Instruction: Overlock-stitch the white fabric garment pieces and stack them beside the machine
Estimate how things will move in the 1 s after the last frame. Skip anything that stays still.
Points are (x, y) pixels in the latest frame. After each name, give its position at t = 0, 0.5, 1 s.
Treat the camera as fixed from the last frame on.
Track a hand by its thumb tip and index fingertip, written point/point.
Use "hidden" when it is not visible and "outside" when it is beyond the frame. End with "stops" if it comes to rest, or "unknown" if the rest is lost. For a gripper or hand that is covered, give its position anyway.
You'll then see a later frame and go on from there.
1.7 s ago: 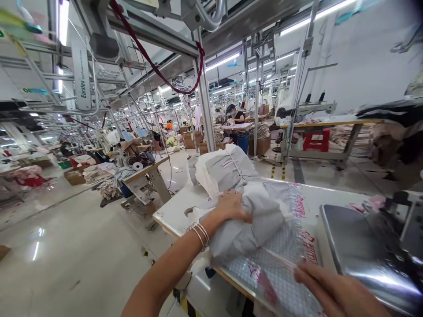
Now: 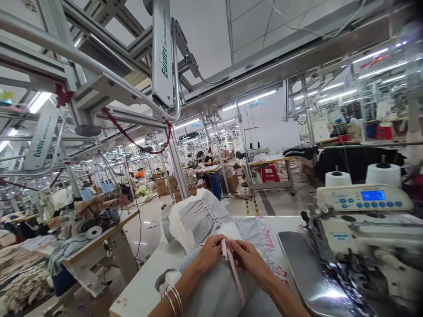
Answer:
grey and white fabric bundle: (215, 284) (223, 292) (210, 299)
pink fabric tie strip: (231, 258) (228, 229) (257, 303)
left hand: (234, 240)/(231, 252) (227, 220)/(220, 232) (256, 288)/(252, 293)
right hand: (228, 238)/(229, 251) (235, 256)/(234, 267) (228, 226)/(222, 232)

